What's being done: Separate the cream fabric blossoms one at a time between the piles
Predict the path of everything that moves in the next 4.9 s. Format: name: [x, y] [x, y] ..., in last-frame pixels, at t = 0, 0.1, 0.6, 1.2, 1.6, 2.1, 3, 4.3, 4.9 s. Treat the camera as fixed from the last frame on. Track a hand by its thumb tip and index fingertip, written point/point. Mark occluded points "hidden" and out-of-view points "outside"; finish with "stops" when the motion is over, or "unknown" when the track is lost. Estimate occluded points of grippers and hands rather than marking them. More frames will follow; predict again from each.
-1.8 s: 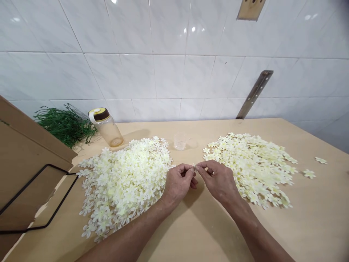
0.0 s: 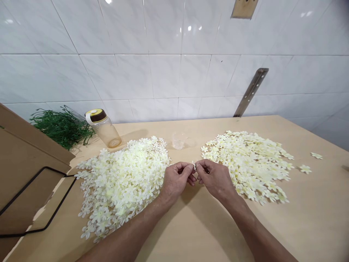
right hand: [198, 166]/[195, 172] [198, 166]/[196, 173] [196, 165]/[193, 169] [196, 166]/[193, 172] [198, 168]/[197, 174] [199, 166]/[197, 169] [197, 163]/[195, 164] [198, 161]/[195, 171] [193, 167]/[193, 174]

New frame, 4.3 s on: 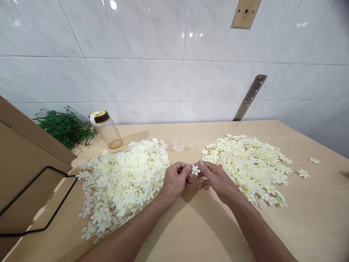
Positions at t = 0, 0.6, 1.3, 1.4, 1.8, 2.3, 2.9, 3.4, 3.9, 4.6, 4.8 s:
cream fabric blossom: [195, 170] [192, 172] [195, 167] [196, 167] [196, 170] [195, 172] [196, 173] [197, 173] [203, 184] [204, 187] [204, 187]
left hand: [193, 166]/[191, 171] [190, 168]/[191, 171] [189, 167]/[188, 171] [189, 167]/[188, 171] [189, 166]/[188, 171] [189, 167]/[189, 173] [191, 167]/[192, 173] [196, 170]/[194, 176] [199, 182]/[200, 187] [200, 186]/[201, 191] [200, 185]/[200, 190]
right hand: [199, 163]/[196, 174] [194, 170]/[194, 177] [198, 165]/[196, 169] [198, 165]/[197, 170] [197, 165]/[200, 177] [195, 168]/[199, 179] [196, 166]/[198, 177] [197, 164]/[202, 178] [187, 151]/[187, 143] [180, 151]/[180, 145] [186, 143]/[186, 137]

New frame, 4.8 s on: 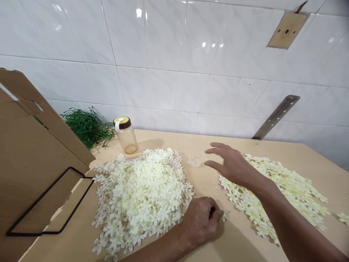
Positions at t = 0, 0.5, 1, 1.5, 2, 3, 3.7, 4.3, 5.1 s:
cream fabric blossom: [225, 215] [215, 200] [217, 200] [216, 199] [218, 197] [218, 203] [213, 195] [216, 198] [195, 190]
left hand: [220, 213]/[220, 217] [217, 199]/[216, 205] [215, 194]/[213, 202] [215, 195]/[214, 202] [216, 195]/[214, 203] [214, 189]/[210, 196] [219, 195]/[213, 201] [215, 193]/[211, 198] outside
right hand: [207, 162]/[207, 155] [220, 201]/[217, 207] [223, 200]/[224, 210] [224, 198]/[220, 205] [227, 197]/[227, 210] [225, 197]/[228, 214] [224, 199]/[214, 197] [226, 198]/[227, 211] [204, 198]/[202, 205]

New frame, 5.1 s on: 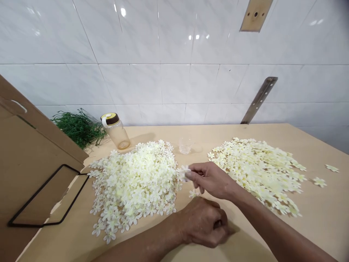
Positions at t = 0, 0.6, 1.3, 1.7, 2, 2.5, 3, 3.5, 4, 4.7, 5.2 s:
cream fabric blossom: hidden hidden hidden hidden [244, 161] [208, 172] [205, 174] stops
left hand: [229, 233]/[221, 233] [215, 198]/[212, 201] [219, 208]/[219, 215] [220, 208]/[219, 214] [220, 207]/[219, 213] [210, 184]/[203, 175] [207, 183]/[202, 175] [204, 178]/[201, 174] [202, 176]/[201, 175] [200, 177]/[204, 177] [203, 181]/[202, 180]
right hand: [187, 174]/[187, 182] [215, 161]/[214, 162] [224, 162]/[220, 161] [232, 158]/[228, 158] [239, 162]/[237, 162] [212, 173]/[212, 174] [208, 173]/[209, 175] [207, 168]/[201, 170] [209, 169]/[202, 170] [206, 169]/[199, 171] [208, 171]/[202, 168]

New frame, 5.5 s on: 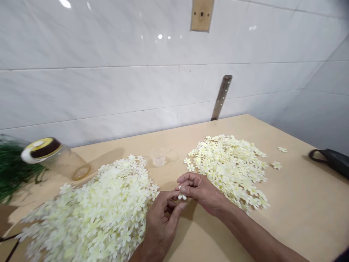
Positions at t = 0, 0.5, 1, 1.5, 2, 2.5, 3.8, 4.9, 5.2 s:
cream fabric blossom: [182, 194] [172, 190] [174, 192] [174, 196] [176, 196] [175, 193] [175, 189] [174, 191] [176, 191]
left hand: [181, 204]/[179, 196] [173, 196]/[173, 187] [171, 196]/[176, 191] [172, 199]/[178, 195] [177, 201]/[177, 194] [175, 196]/[174, 195] [172, 192]/[175, 194] [172, 192]/[176, 198] [171, 192]/[175, 197]
right hand: [181, 189]/[180, 183] [177, 189]/[174, 188] [177, 191]/[174, 189] [174, 195]/[173, 197] [176, 188]/[181, 196] [176, 187]/[180, 195] [178, 191]/[179, 193] [176, 198]/[169, 186] [178, 194]/[176, 198]

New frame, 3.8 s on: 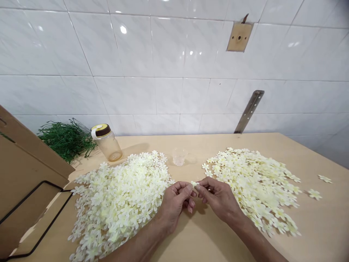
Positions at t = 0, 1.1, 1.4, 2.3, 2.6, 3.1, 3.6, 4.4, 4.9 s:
right hand: [198, 187]/[197, 191] [195, 193]/[189, 182] [197, 190]/[194, 195] [198, 192]/[189, 186] [196, 193]/[192, 182] [195, 192]/[190, 190] [197, 192]/[191, 186] [199, 189]/[195, 188] [196, 192]/[192, 185]

